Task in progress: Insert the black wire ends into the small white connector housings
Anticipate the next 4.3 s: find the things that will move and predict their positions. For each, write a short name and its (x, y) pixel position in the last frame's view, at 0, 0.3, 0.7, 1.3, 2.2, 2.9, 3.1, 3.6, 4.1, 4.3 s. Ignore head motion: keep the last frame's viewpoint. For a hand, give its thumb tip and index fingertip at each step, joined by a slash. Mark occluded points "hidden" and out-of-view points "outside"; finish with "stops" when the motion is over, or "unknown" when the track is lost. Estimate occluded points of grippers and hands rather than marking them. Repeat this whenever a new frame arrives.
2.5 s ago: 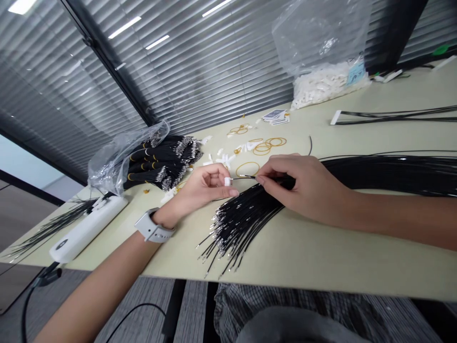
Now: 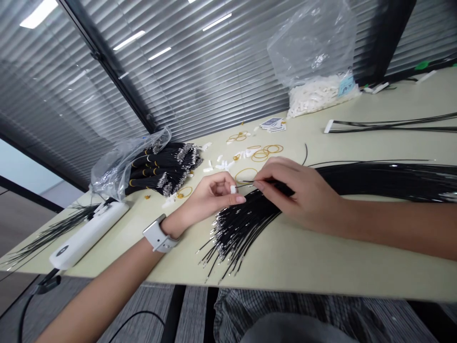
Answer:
small white connector housing: (233, 190) (232, 188) (233, 191) (235, 195) (239, 199) (238, 188) (230, 184) (237, 190) (239, 196) (236, 182)
small bunch of thin black wires: (250, 182) (249, 189) (249, 190) (248, 193) (245, 198) (248, 185) (249, 182) (249, 185) (246, 193) (251, 177)
left hand: (246, 202)/(233, 194) (243, 203)/(231, 191) (244, 204)/(233, 195) (245, 210)/(234, 200) (253, 212)/(238, 206) (245, 197)/(240, 193) (241, 192)/(236, 190) (244, 196)/(238, 194) (249, 205)/(242, 200) (246, 191)/(239, 188)
right hand: (263, 185)/(261, 190) (260, 195)/(257, 199) (259, 193)/(260, 197) (256, 195)/(256, 200) (249, 198)/(257, 207) (253, 187)/(256, 192) (257, 185)/(258, 190) (256, 187)/(258, 191) (252, 192)/(253, 195) (255, 192)/(249, 193)

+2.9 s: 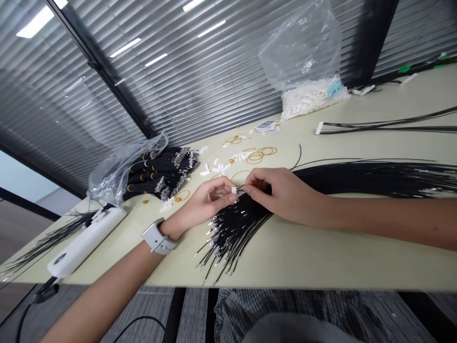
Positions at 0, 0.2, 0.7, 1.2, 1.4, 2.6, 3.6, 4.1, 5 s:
small white connector housing: (233, 191) (226, 187) (233, 192) (235, 198) (232, 185) (225, 184) (222, 183) (222, 183) (232, 191)
small bunch of thin black wires: (243, 188) (244, 184) (244, 187) (242, 195) (245, 180) (249, 173) (248, 170) (249, 170) (247, 179)
left hand: (240, 199)/(236, 196) (237, 194)/(232, 193) (239, 199)/(234, 197) (245, 207)/(237, 202) (241, 193)/(235, 191) (230, 186)/(226, 182) (224, 187)/(221, 181) (226, 187)/(223, 180) (237, 193)/(232, 189)

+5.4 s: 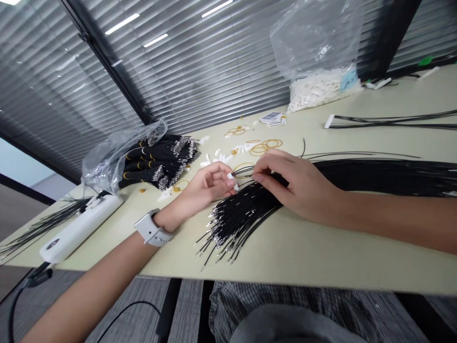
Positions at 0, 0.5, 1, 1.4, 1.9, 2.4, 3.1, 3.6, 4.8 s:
small white connector housing: (232, 180) (232, 180) (235, 183) (236, 184) (239, 187) (236, 185) (237, 186) (237, 181) (240, 184)
small bunch of thin black wires: (249, 171) (250, 171) (249, 174) (248, 177) (248, 180) (249, 175) stops
left hand: (238, 183)/(233, 177) (238, 184)/(234, 178) (240, 190)/(237, 183) (243, 192)/(240, 183) (246, 193)/(242, 185) (241, 188)/(236, 182) (246, 194)/(238, 184) (246, 189)/(239, 182) (247, 189)/(240, 196)
right hand: (259, 177)/(259, 181) (257, 187)/(258, 190) (255, 191)/(256, 196) (250, 194)/(255, 199) (251, 192)/(256, 197) (251, 191)/(255, 195) (250, 193)/(255, 197) (253, 190)/(256, 193) (251, 193)/(255, 198)

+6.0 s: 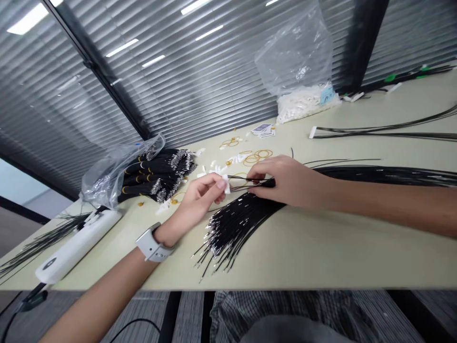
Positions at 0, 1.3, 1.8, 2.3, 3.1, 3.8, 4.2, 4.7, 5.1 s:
small white connector housing: (226, 184) (264, 28) hidden hidden (226, 185) (222, 188) (223, 195) (221, 194) (216, 191)
small bunch of thin black wires: (246, 181) (286, 117) hidden hidden (264, 182) (258, 180) (237, 191) (237, 191) (241, 185)
left hand: (227, 180)/(226, 192) (313, 192)/(285, 171) (312, 193)/(287, 172) (306, 185)/(295, 187) (233, 190)/(237, 193) (228, 198)/(232, 193) (226, 204)/(229, 198) (225, 203)/(228, 196) (219, 196)/(222, 192)
right hand: (250, 191)/(248, 181) (266, 72)/(262, 100) unknown

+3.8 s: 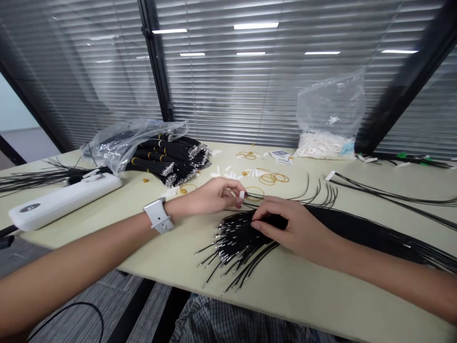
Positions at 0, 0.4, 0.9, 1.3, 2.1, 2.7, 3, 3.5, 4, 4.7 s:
small white connector housing: (242, 194) (240, 201) (240, 200) (233, 195) (233, 195) (239, 204) (245, 210) (244, 206) (248, 207) (248, 210)
small bunch of thin black wires: (282, 199) (257, 202) (257, 202) (261, 197) (261, 200) (259, 203) (259, 208) (258, 205) (262, 204) (262, 206)
left hand: (246, 205)/(249, 202) (242, 211)/(245, 206) (243, 209)/(245, 204) (236, 200)/(239, 198) (235, 200)/(239, 200) (241, 211)/(245, 210) (246, 215)/(251, 215) (246, 211)/(249, 213) (250, 211)/(254, 213) (249, 213)/(256, 210)
right hand: (257, 223)/(255, 226) (263, 211)/(259, 213) (265, 208)/(263, 213) (271, 204)/(271, 210) (273, 207)/(272, 212) (270, 208)/(269, 210) (267, 211)/(265, 215) (266, 212)/(260, 210) (274, 203)/(271, 207) (271, 207)/(268, 211)

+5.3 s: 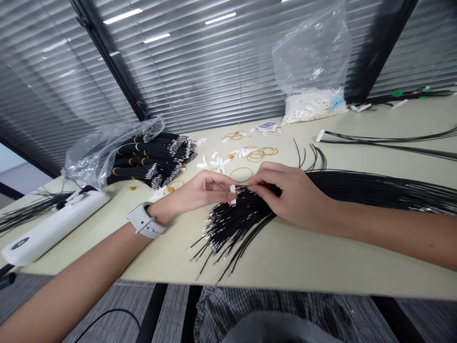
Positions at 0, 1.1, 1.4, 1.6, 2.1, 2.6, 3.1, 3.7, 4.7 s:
small white connector housing: (233, 194) (236, 191) (233, 191) (233, 191) (233, 193) (236, 197) (231, 184) (226, 183) (222, 187)
small bunch of thin black wires: (246, 187) (246, 184) (246, 185) (246, 186) (245, 188) (244, 191) (263, 176) (262, 175) (247, 181)
left hand: (237, 198)/(246, 191) (241, 196)/(241, 198) (239, 196)/(240, 197) (238, 196)/(243, 194) (238, 198)/(242, 198) (241, 202)/(248, 198) (236, 191)/(237, 188) (232, 188)/(233, 184) (228, 194)/(229, 191)
right hand: (255, 186)/(252, 190) (256, 183)/(252, 184) (256, 185)/(251, 187) (256, 186)/(248, 186) (257, 188)/(247, 189) (258, 189)/(246, 192) (246, 221)/(242, 221) (245, 217)/(245, 221) (251, 191)/(252, 193)

